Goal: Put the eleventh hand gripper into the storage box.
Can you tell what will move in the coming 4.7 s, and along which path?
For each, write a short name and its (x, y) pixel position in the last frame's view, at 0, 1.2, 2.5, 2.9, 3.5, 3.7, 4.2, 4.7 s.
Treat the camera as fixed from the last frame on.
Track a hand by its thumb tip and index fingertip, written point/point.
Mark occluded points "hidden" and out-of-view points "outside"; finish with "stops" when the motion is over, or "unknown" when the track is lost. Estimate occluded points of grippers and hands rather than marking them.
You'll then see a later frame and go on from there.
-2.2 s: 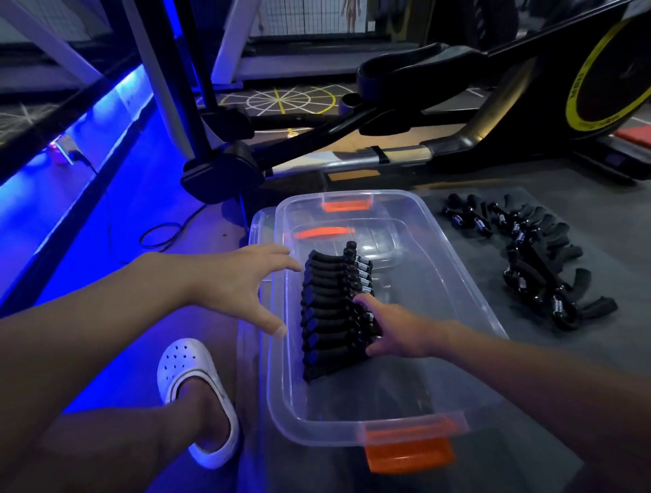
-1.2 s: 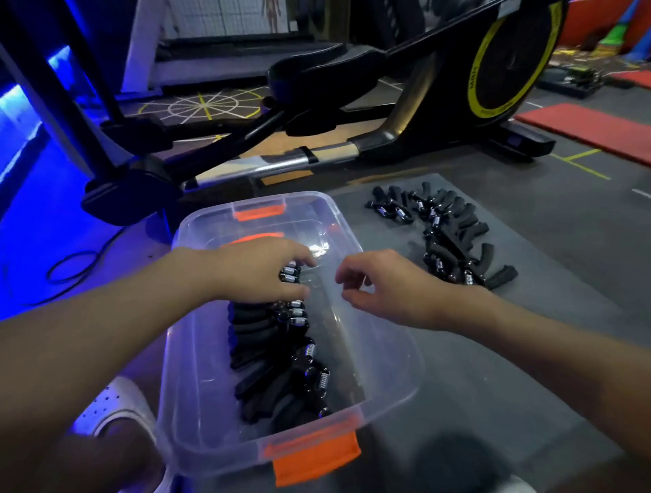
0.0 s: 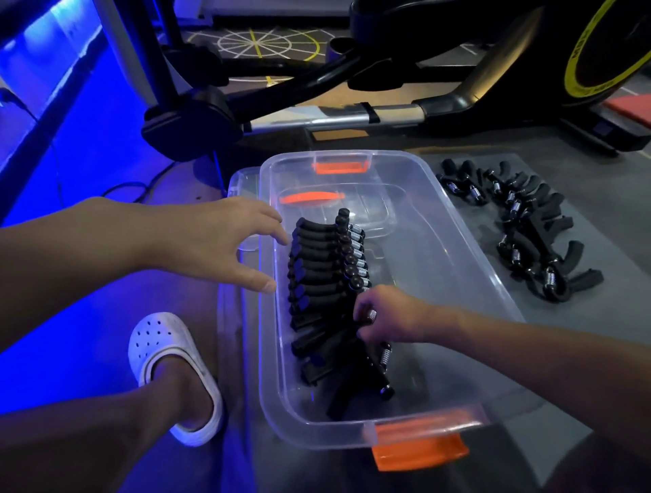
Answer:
black hand gripper: (356, 374) (356, 374) (356, 374) (354, 371) (346, 363) (339, 349) (330, 336) (335, 343)
black hand gripper: (332, 334) (328, 316) stops
right hand: (358, 331)/(352, 317) (354, 299)/(362, 280) (349, 323)/(371, 297) (357, 355)/(375, 320) (357, 343)/(371, 318) (350, 338)/(368, 310) (346, 318)/(362, 288) (355, 316)/(365, 298)

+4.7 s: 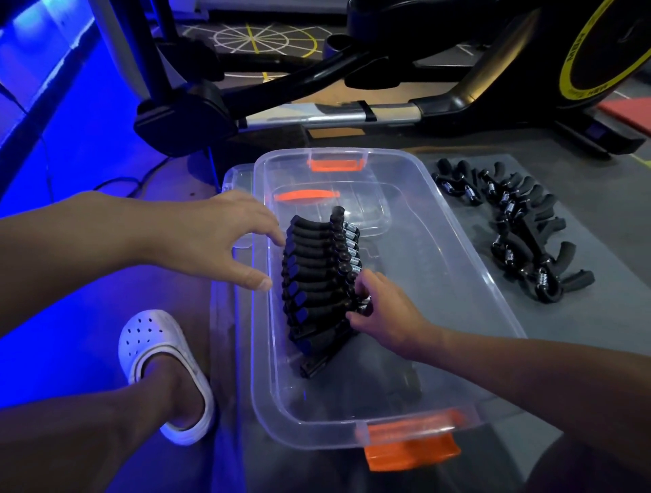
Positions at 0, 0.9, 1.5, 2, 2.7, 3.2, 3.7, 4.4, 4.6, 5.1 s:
black hand gripper: (328, 343) (324, 334) (319, 332) (319, 331) (324, 330) (324, 332) (319, 330) (317, 330) (319, 331) (346, 366)
black hand gripper: (322, 314) (322, 314) (322, 314) (322, 314) (322, 314) (322, 314) (322, 314) (322, 314) (322, 314) (333, 334)
left hand: (271, 285)/(295, 244) (272, 284)/(294, 244) (278, 292)/(295, 245) (273, 285)/(294, 245) (271, 285)/(295, 245) (277, 288)/(296, 242) (273, 283)/(295, 239) (271, 284)/(295, 242) (271, 284)/(294, 241) (294, 274)/(307, 236)
right hand: (348, 315)/(358, 297) (348, 323)/(351, 298) (339, 329)/(342, 274) (343, 325)/(352, 288) (350, 318)/(355, 290) (352, 324)/(357, 281) (340, 332)/(351, 282) (338, 330)/(351, 276) (346, 335)/(353, 277) (359, 341)/(363, 282)

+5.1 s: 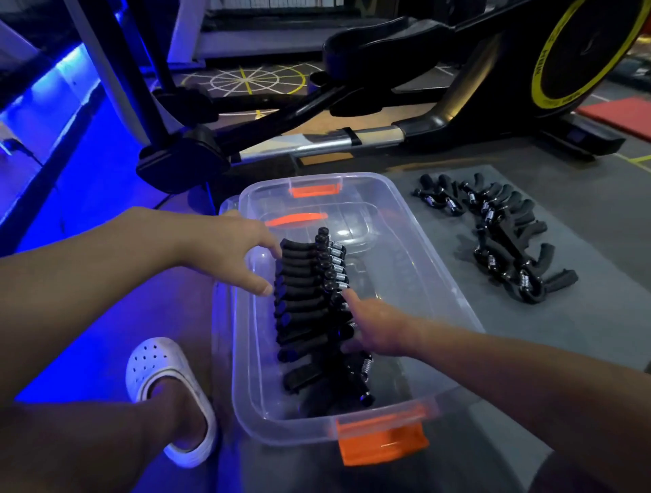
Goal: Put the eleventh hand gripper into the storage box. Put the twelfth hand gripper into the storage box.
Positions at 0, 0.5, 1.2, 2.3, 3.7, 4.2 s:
black hand gripper: (313, 345) (310, 332) stops
black hand gripper: (539, 278) (539, 278) (539, 278) (539, 278) (526, 203) (385, 201)
left hand: (273, 291)/(286, 257) (297, 305)/(310, 282) (294, 322)/(301, 313) (417, 241)/(409, 231) (473, 227)/(464, 207) (388, 232)/(375, 208)
right hand: (344, 352)/(347, 295) (330, 317)/(344, 288) (327, 323)/(350, 303) (455, 220)/(466, 216) (497, 201)/(523, 174) (401, 179)/(417, 175)

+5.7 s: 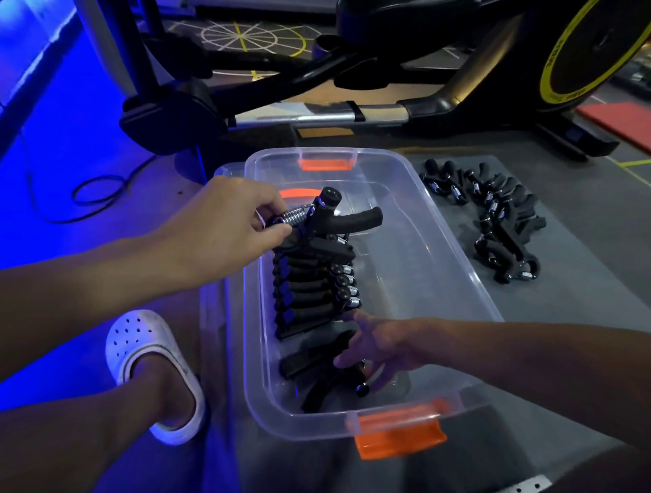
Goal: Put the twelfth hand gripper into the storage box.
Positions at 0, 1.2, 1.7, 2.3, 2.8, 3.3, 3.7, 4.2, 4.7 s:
black hand gripper: (327, 368) (313, 331) stops
black hand gripper: (321, 226) (331, 231) (335, 236) (334, 237) (343, 243) (356, 238) (381, 243) (384, 298) (368, 324)
left hand: (289, 226)/(289, 224) (294, 232)/(296, 231) (299, 236)/(300, 234) (300, 236)/(299, 236) (307, 242)/(306, 242) (328, 244)/(326, 239) (330, 222)/(342, 200) (345, 272)/(347, 269) (344, 278)/(320, 278)
right hand: (336, 368)/(335, 322) (332, 321)/(350, 292) (338, 310)/(358, 311) (338, 319)/(358, 306) (340, 314)/(355, 295) (358, 203)/(364, 209) (380, 223)/(375, 224) (399, 270)/(383, 251) (396, 302)/(388, 291)

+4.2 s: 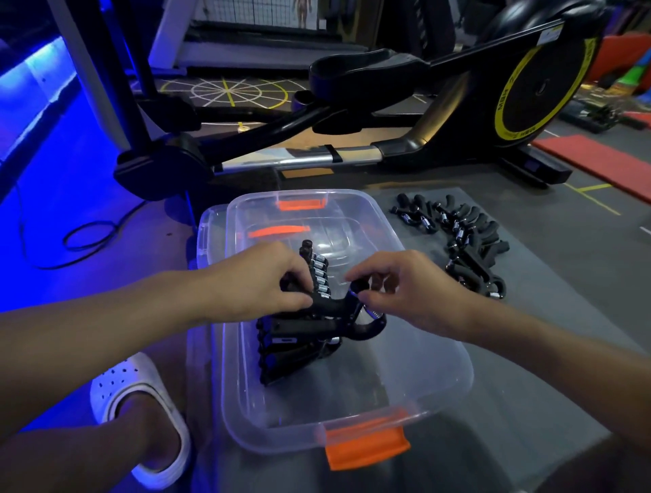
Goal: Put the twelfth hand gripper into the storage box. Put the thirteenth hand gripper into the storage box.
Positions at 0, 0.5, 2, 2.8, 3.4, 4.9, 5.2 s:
black hand gripper: (332, 315) (328, 339) (297, 371) stops
left hand: (313, 298)/(314, 296) (309, 304)/(291, 305) (245, 326)/(261, 290) (247, 328)/(261, 293) (248, 326)/(263, 291) (444, 277)/(422, 254) (442, 277)/(422, 257)
right hand: (360, 294)/(345, 279) (361, 324)/(353, 314) (323, 347)/(320, 322) (318, 356)/(322, 323) (332, 353)/(328, 323) (461, 298)/(482, 285) (463, 297)/(484, 285)

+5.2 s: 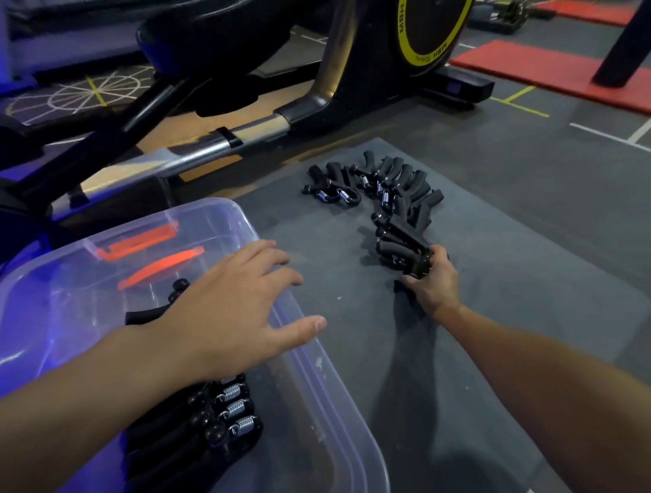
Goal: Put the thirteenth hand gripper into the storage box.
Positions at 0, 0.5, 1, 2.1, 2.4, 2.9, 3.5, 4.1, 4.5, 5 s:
black hand gripper: (408, 250) (389, 223) (181, 282) outside outside outside outside outside outside outside
left hand: (323, 321)/(311, 274) (305, 296)/(300, 263) (135, 343)/(147, 255) (46, 490)/(60, 465) outside/(49, 471) outside/(40, 466) outside/(48, 468) outside/(50, 472) outside/(49, 472) outside/(49, 475)
right hand: (402, 279)/(422, 255) (384, 253)/(409, 225) (248, 323)/(262, 257) (150, 447)/(122, 414) (199, 476)/(172, 465) (229, 489)/(209, 477) (220, 475)/(193, 421) (224, 490)/(220, 406) outside/(222, 407) outside/(177, 419)

